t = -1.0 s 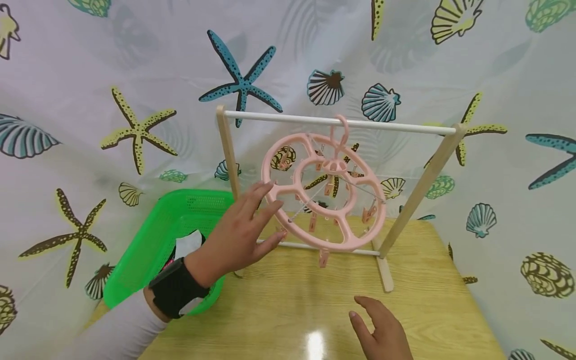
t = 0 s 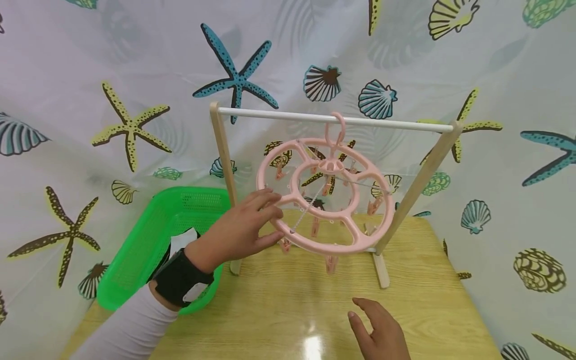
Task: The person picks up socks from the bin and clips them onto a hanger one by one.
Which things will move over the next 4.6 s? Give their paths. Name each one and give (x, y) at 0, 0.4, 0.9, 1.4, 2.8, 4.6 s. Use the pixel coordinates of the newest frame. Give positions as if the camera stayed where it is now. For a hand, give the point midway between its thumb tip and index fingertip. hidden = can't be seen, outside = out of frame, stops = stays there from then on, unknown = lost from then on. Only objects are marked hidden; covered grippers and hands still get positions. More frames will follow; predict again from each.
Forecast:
plain white sock: (183, 242) (183, 242) (183, 242) (183, 242) (183, 242) (184, 255)
left hand: (284, 226) (283, 231) (284, 233) (285, 233) (280, 224) (191, 232)
right hand: (349, 299) (354, 281) (342, 251) (332, 253) (338, 262) (340, 265)

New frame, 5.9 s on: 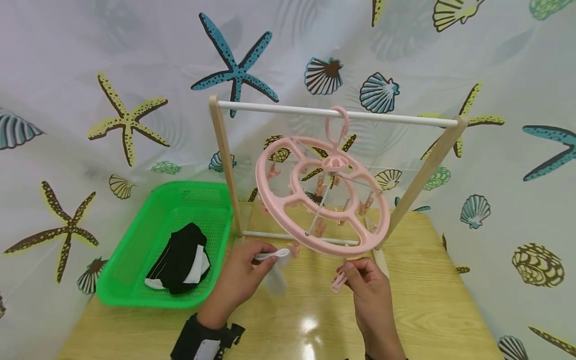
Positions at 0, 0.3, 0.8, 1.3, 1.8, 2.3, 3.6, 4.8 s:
pink round clip hanger: (324, 193) (328, 194) (321, 193) (326, 194) (322, 193) (323, 194) (330, 192) (337, 195)
plain white sock: (276, 273) (288, 295) (307, 310) (316, 306) (312, 308) (318, 304) (323, 299) (308, 278)
left hand: (279, 252) (299, 268) (320, 286) (326, 280) (321, 278) (320, 279) (305, 241) (297, 240)
right hand: (343, 259) (342, 259) (340, 259) (337, 261) (331, 261) (329, 262) (327, 265) (388, 265)

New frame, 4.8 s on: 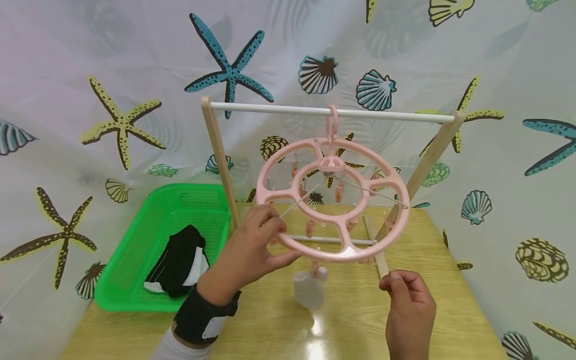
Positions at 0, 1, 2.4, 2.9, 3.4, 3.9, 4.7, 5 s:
left hand: (293, 242) (284, 237) (274, 221) (212, 203) (188, 224) (181, 228) (185, 233) (190, 221)
right hand: (386, 266) (359, 256) (351, 266) stops

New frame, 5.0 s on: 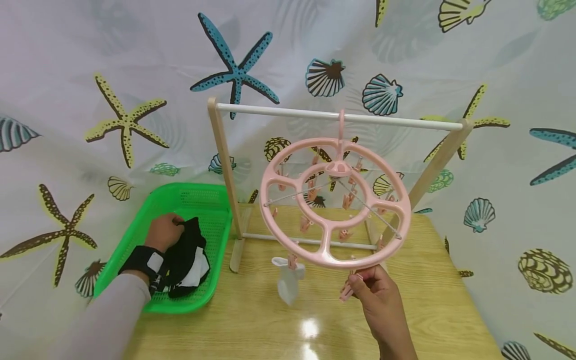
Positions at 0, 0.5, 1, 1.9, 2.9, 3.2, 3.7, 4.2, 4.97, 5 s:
plain black sock: (184, 253) (219, 232) (256, 281) (331, 322) (336, 315) (333, 313) (328, 310) stops
left hand: (191, 221) (216, 219) (255, 264) (328, 299) (335, 293) (332, 291) (323, 287) (317, 278) (325, 262) (325, 262)
right hand: (350, 271) (352, 272) (353, 272) (350, 272) (346, 272) (343, 270) (339, 272) (335, 274) stops

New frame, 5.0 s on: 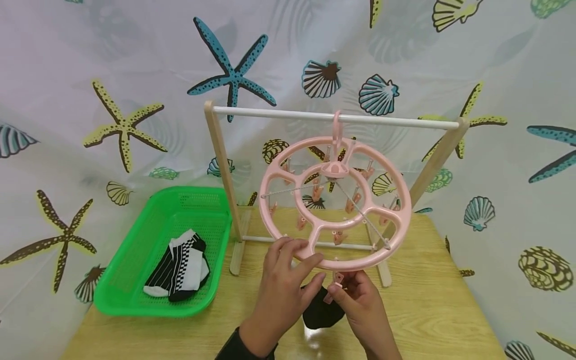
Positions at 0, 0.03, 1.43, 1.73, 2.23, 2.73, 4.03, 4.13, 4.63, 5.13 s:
pink round clip hanger: (336, 199) (335, 199) (323, 192) (324, 193) (326, 195) (328, 198) stops
plain black sock: (322, 312) (321, 311) (293, 279) stops
left hand: (324, 263) (323, 263) (309, 256) (308, 256) (304, 253) (296, 251) (285, 250) stops
right hand: (331, 275) (330, 275) (347, 275) (356, 271) (370, 254) (359, 249) (343, 270) (342, 272) stops

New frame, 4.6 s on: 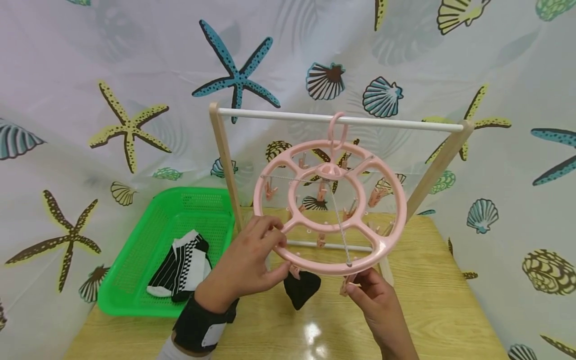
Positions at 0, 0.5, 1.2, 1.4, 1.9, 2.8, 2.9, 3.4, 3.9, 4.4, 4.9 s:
pink round clip hanger: (329, 203) (331, 203) (342, 198) stops
white sock with checkered stripe: (190, 264) (190, 264) (190, 264) (190, 264) (190, 264) (198, 261) (199, 262) (197, 264) (207, 259) (218, 259) (242, 265)
left hand: (288, 251) (286, 251) (258, 243) (234, 243) unknown

